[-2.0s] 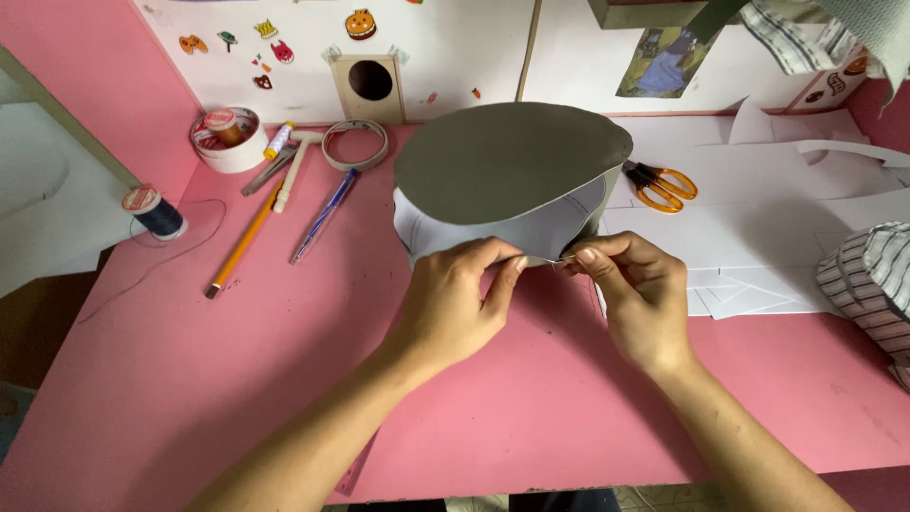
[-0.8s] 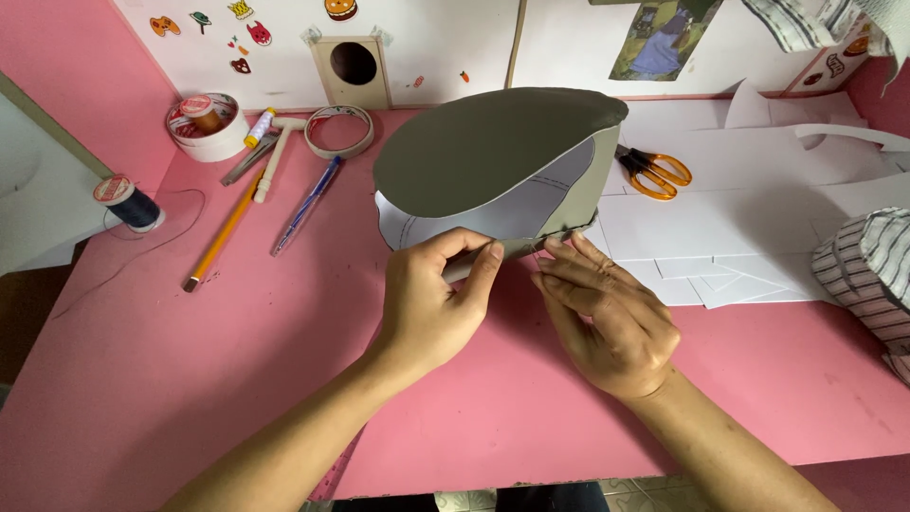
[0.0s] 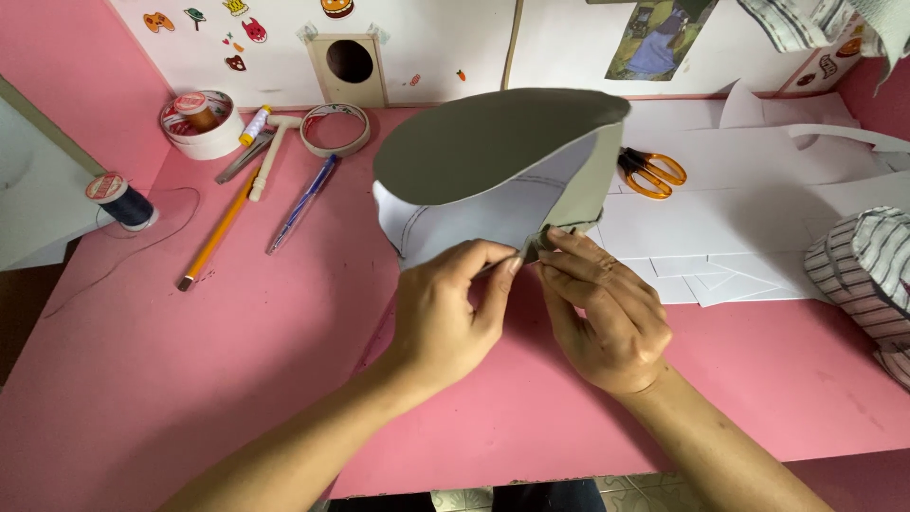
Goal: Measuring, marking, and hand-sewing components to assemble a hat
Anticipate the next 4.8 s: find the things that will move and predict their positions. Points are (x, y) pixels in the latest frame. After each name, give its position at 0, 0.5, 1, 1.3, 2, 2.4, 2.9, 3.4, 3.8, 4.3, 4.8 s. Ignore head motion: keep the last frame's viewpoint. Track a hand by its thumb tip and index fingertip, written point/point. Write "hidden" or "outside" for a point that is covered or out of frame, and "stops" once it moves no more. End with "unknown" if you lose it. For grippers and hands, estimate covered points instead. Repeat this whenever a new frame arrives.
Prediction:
olive green hat piece with white lining: (498, 174) (502, 171) (496, 181) (493, 185) (500, 189) (457, 163) (447, 160) (465, 173) (465, 173) (465, 173) (461, 149)
sewing needle with thread: (535, 262) (531, 248) hidden hidden hidden hidden hidden hidden (540, 282) (534, 270) (525, 255)
left hand: (508, 261)/(517, 265) (491, 253)/(498, 250) (500, 274)/(510, 282) (493, 277)/(504, 283) (502, 304)/(498, 301) (462, 267)/(460, 272) (449, 257)/(442, 275) (516, 299)/(524, 292) (545, 305)/(536, 282) (521, 294)/(514, 327) (496, 275)/(508, 247)
right hand: (545, 259)/(545, 278) (543, 246)/(548, 254) (565, 245)/(574, 255) (536, 277)/(561, 274) (569, 266)/(565, 274) (609, 236)/(596, 234) (794, 192)/(790, 208) (577, 274)/(567, 222) (548, 271)/(533, 262) (545, 242)/(535, 242) (576, 244)/(552, 200)

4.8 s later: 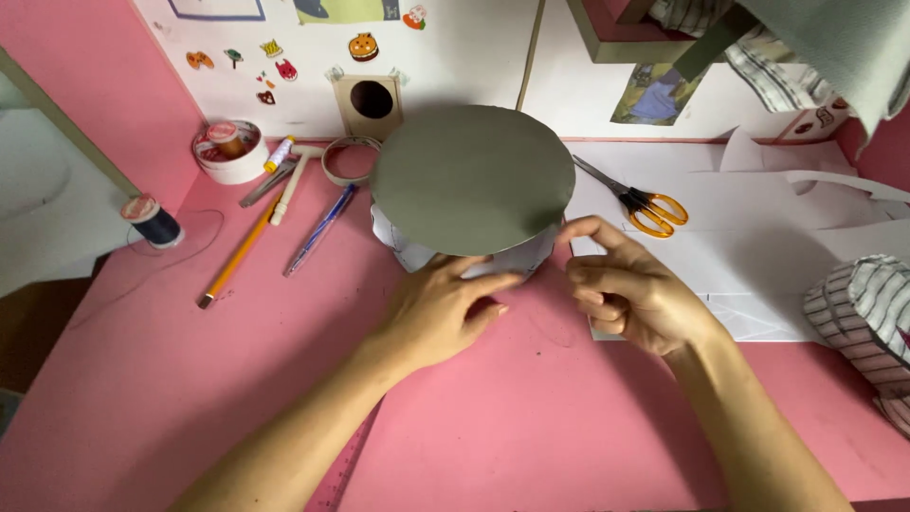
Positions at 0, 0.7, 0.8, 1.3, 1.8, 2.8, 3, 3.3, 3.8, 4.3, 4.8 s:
olive green hat piece with white lining: (472, 189) (471, 194) (457, 209) (443, 219) (442, 218) (440, 217) (439, 218) (440, 218) (447, 201) (447, 204) (432, 210)
sewing needle with thread: (530, 291) (522, 273) (511, 274) (520, 282) (520, 282) (520, 280) (520, 283) (520, 284) (505, 293) (508, 285) (499, 293)
left hand: (501, 309)/(514, 282) (477, 299)/(487, 297) (480, 317)/(489, 310) (486, 316)/(502, 305) (488, 309)/(499, 303) (492, 307)/(503, 300) (484, 306)/(495, 305) (468, 296)/(482, 293) (476, 278)/(486, 284) (482, 281)/(481, 284) (481, 294)/(487, 291)
right hand: (579, 282)/(557, 240) (538, 269)/(523, 264) (522, 275)/(513, 274) (533, 278)/(529, 281) (535, 273)/(528, 276) (532, 273)/(524, 270) (531, 273)/(525, 273) (531, 275)/(527, 276) (512, 287)/(509, 285) (518, 284)/(512, 280) (520, 277)/(513, 273)

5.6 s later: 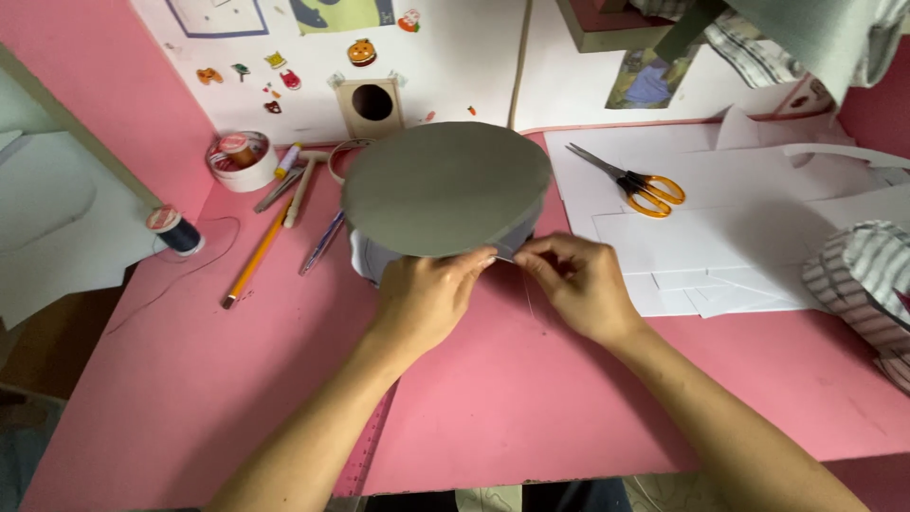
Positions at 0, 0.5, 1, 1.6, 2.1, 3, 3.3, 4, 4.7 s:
olive green hat piece with white lining: (446, 198) (457, 209) (431, 195) (413, 183) (424, 189) (413, 182) (431, 192) (410, 176) (430, 218)
sewing needle with thread: (506, 259) (508, 253) (509, 248) (571, 220) (554, 238) (530, 253) (562, 233) (560, 226) (521, 288)
left hand: (480, 263)/(492, 254) (499, 268)/(508, 263) (482, 254)/(497, 245) (450, 236)/(456, 231) (460, 245)/(465, 240) (452, 233)/(459, 225) (469, 252)/(478, 241) (422, 226)/(425, 224) (485, 315)/(494, 292)
right hand: (516, 254)/(514, 253) (532, 265)/(533, 228) (516, 260)/(510, 256) (569, 223)/(575, 216) (556, 237)/(556, 226) (540, 260)/(531, 242) (575, 220)/(563, 239) (581, 237)/(561, 230) (564, 288)/(525, 275)

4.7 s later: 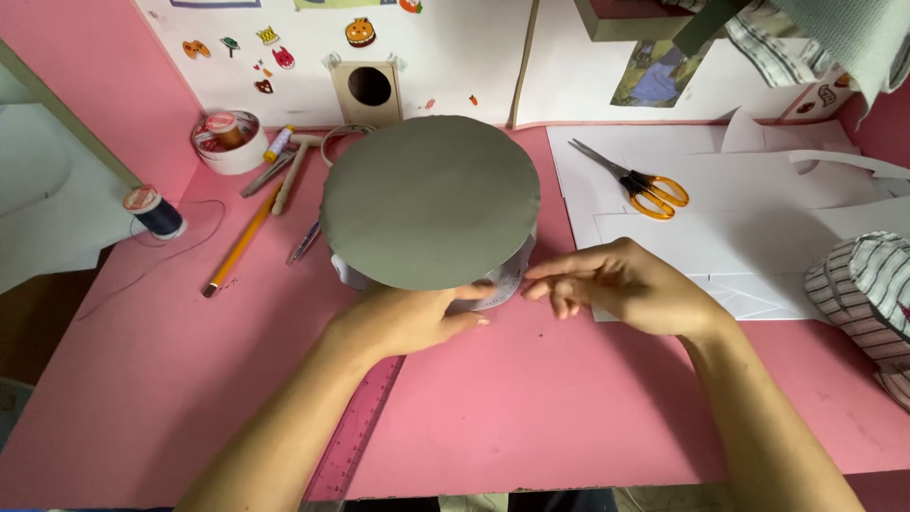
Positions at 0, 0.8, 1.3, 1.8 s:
right hand: (568, 290)/(528, 275) (520, 273)/(514, 274) stops

